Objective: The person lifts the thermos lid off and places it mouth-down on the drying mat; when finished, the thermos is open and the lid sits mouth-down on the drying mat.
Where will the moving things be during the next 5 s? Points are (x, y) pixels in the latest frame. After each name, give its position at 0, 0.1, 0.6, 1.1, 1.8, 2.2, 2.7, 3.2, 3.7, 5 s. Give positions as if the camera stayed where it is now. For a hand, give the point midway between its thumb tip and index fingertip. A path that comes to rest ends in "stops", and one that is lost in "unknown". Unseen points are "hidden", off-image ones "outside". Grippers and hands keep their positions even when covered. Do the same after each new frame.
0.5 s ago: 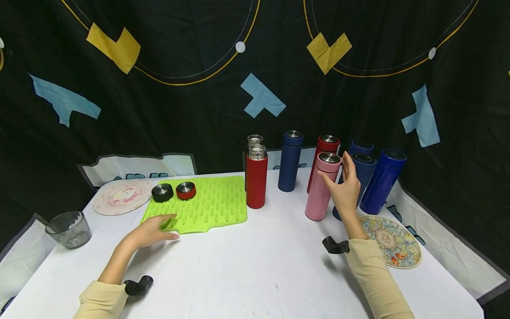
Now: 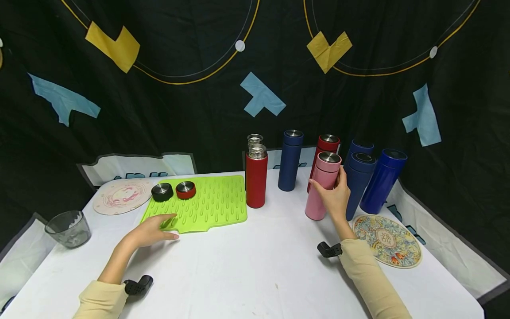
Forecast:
pink thermos body: (321, 191) (321, 191) (318, 190) (302, 188) (265, 182) (269, 190) (265, 195) (266, 196) (265, 197) (267, 188)
pink thermos lid: (329, 160) (329, 161) (324, 158) (298, 156) (245, 173) (241, 184) (235, 193) (231, 194) (229, 197) (226, 183)
right hand: (318, 171) (317, 172) (312, 171) (292, 169) (249, 180) (246, 188) (246, 195) (257, 196) (255, 200) (251, 192)

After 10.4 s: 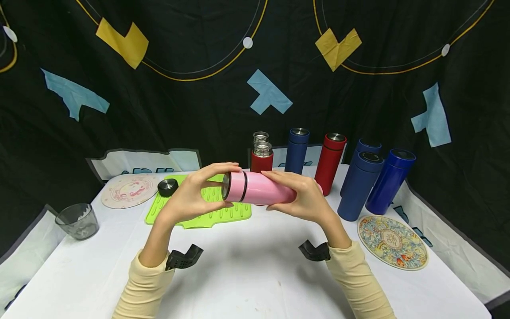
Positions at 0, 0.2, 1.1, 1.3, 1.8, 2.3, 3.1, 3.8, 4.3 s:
pink thermos lid: (233, 186) (232, 184) (232, 186) (232, 185) (233, 182) (232, 184) (223, 174) (212, 172) (209, 172)
left hand: (229, 187) (228, 185) (229, 187) (229, 186) (229, 181) (228, 185) (217, 174) (208, 172) (203, 172)
right hand: (260, 192) (260, 191) (260, 191) (260, 190) (261, 188) (261, 189) (267, 182) stops

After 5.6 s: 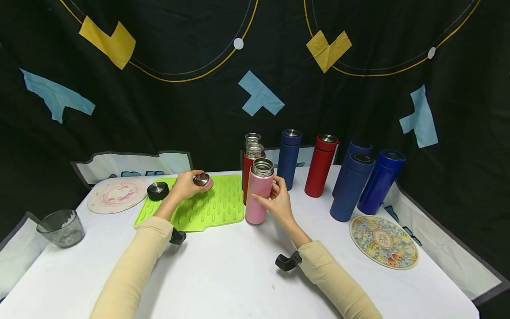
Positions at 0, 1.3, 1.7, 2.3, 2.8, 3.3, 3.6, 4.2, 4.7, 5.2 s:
left hand: (199, 180) (204, 184) (204, 186) (202, 194) (191, 210) (182, 217) stops
right hand: (256, 186) (254, 186) (253, 186) (253, 186) (253, 185) (262, 178) (274, 171) (286, 158) stops

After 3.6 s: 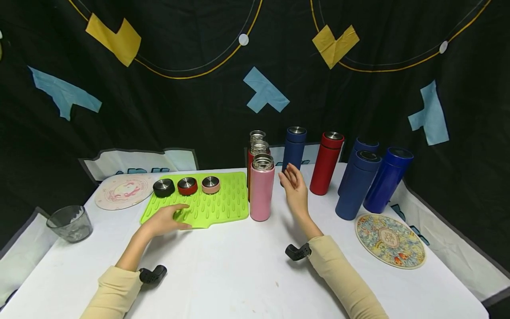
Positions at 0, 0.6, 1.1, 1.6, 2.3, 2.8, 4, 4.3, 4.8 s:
matte navy thermos body: (292, 157) (292, 157) (292, 161) (292, 161) (297, 164) (299, 169) (282, 181) (273, 184) (269, 193)
navy thermos lid: (296, 134) (296, 134) (296, 134) (297, 134) (302, 137) (302, 135) (261, 154) (244, 173) (232, 193)
left hand: (186, 215) (186, 216) (187, 217) (187, 217) (189, 207) (203, 192) (227, 176) (231, 183) (234, 197)
right hand: (279, 169) (290, 156) (289, 153) (289, 154) (294, 158) (296, 160) (274, 176) (264, 185) (258, 193)

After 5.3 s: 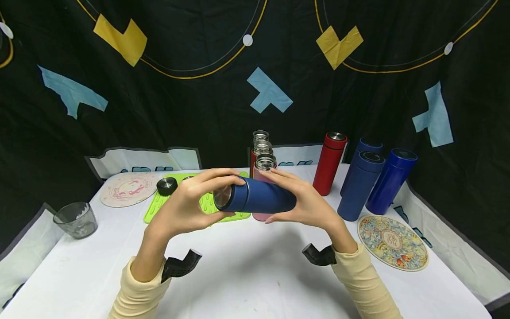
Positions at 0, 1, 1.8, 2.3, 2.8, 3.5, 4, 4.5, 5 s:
matte navy thermos body: (271, 197) (275, 207) (271, 196) (271, 194) stops
left hand: (230, 201) (230, 206) (229, 197) (227, 193) (229, 189) stops

